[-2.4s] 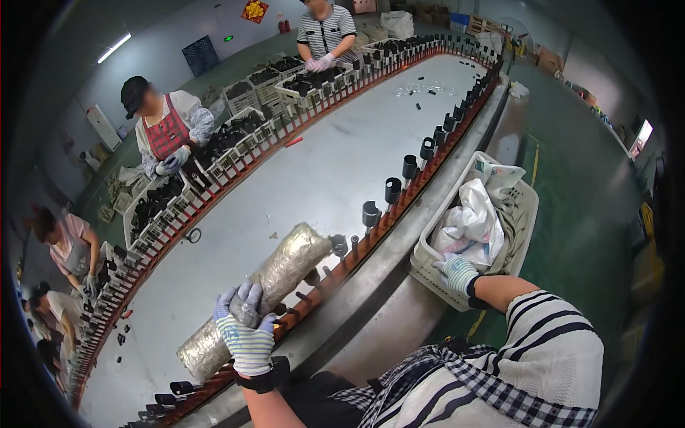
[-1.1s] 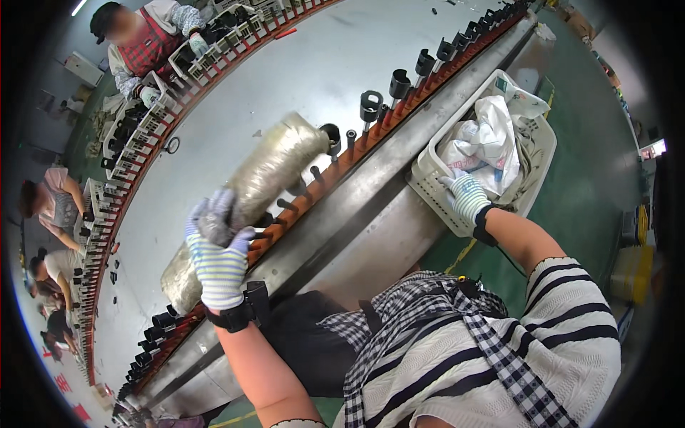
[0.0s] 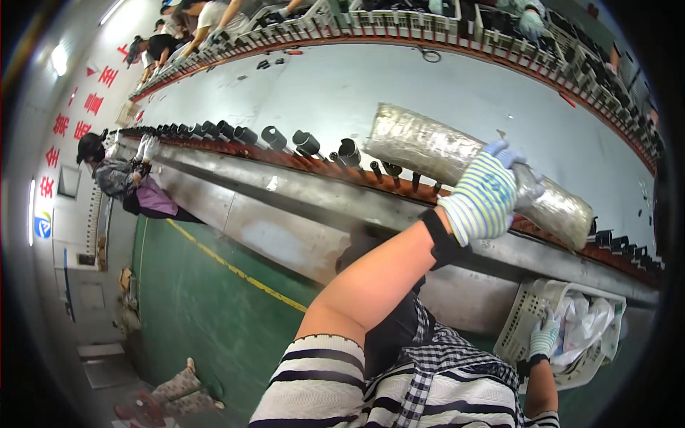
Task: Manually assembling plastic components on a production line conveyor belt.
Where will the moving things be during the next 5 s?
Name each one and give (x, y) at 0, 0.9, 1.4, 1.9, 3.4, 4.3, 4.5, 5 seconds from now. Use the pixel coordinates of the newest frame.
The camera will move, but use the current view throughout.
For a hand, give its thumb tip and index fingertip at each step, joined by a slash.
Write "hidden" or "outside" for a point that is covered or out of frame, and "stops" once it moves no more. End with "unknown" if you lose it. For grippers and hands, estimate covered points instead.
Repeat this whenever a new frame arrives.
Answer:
long tape-wrapped pressing pad: (482, 169) (456, 168) (483, 157) (492, 167) (520, 167) (517, 175) (512, 177) (508, 187)
left hand: (508, 212)/(537, 188) (488, 176)/(498, 160) (478, 150)/(485, 139) (482, 161)/(489, 150) (506, 152)/(511, 139) (513, 173)/(528, 163) (516, 176)/(525, 166) (546, 211)/(555, 192)

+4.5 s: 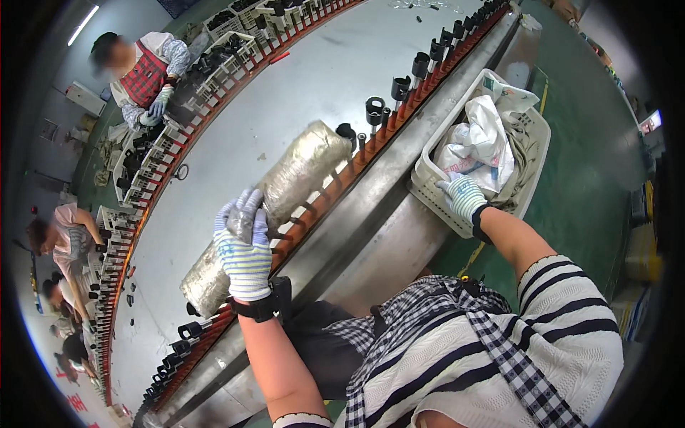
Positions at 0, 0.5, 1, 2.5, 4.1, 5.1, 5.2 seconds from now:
long tape-wrapped pressing pad: (260, 214) (272, 217) (276, 212) (243, 234) (262, 219) stops
left hand: (260, 211)/(259, 195) (305, 191)/(294, 172) (313, 186)/(298, 178) (253, 213)/(246, 192) (254, 218)/(248, 199) (285, 206)/(276, 184) (287, 204)/(279, 180)
right hand: (450, 194)/(441, 184) (462, 189)/(453, 175) (450, 186)/(440, 166) (454, 184)/(443, 176) stops

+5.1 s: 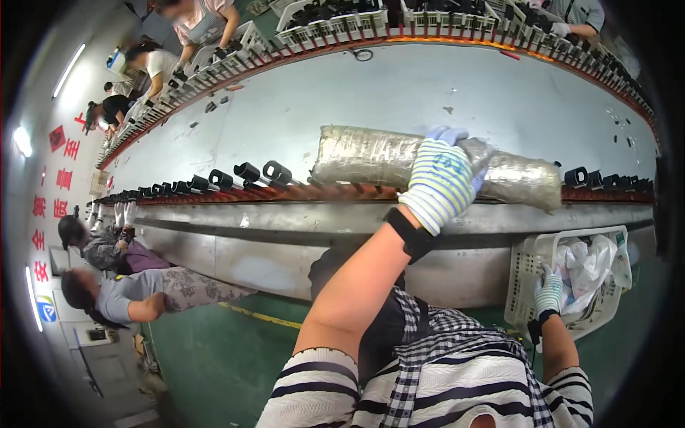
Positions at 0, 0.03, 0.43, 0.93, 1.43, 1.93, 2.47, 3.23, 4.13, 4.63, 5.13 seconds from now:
long tape-wrapped pressing pad: (441, 164) (444, 164) (446, 156) (439, 156) (444, 162) (450, 162) (456, 156) (411, 159) (399, 170) (417, 171) (403, 162)
left hand: (473, 170)/(483, 148) (478, 171)/(489, 148) (458, 152)/(469, 132) (439, 148)/(445, 133) (451, 154)/(457, 141) (451, 154)/(461, 141) (450, 146)/(457, 131) (407, 149)/(416, 132) (402, 161)/(409, 146) (416, 162)/(425, 143) (426, 157)/(437, 133)
right hand: (543, 277)/(542, 262) (543, 280)/(543, 264) (536, 280)/(540, 267) (539, 281)/(541, 267) (539, 281)/(540, 266) (539, 280)/(540, 267) (538, 280)/(540, 266) (532, 282)/(534, 270) (527, 284)/(529, 271) (524, 284)/(528, 269) (529, 283)/(531, 267)

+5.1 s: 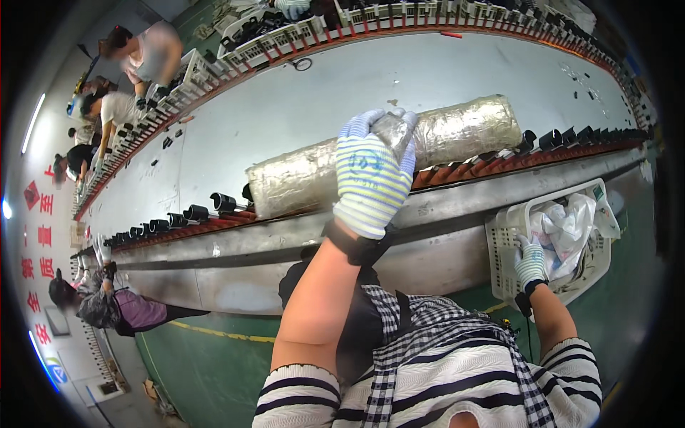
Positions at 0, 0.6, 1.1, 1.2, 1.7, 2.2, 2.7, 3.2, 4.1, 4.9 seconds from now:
long tape-wrapped pressing pad: (383, 152) (397, 156) (390, 165) (393, 167) (408, 153) (405, 148) (403, 158) (401, 163) (399, 153) (397, 155)
left hand: (405, 143)/(412, 118) (396, 146)/(405, 131) (402, 167)/(399, 139) (401, 181)/(407, 142) (414, 164)/(418, 139) (404, 156)/(413, 134) (394, 155)/(402, 139) (392, 157)/(402, 143) (386, 149)/(392, 131) (385, 150)/(392, 132)

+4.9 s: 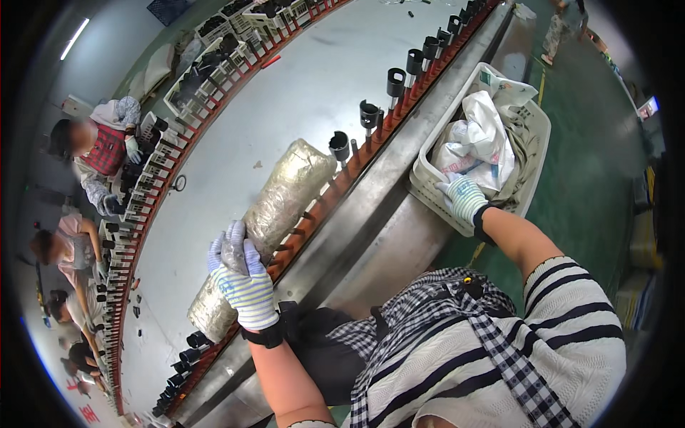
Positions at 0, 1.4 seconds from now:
long tape-wrapped pressing pad: (259, 238) (248, 247)
left hand: (247, 242)/(242, 224) (269, 225)/(255, 208)

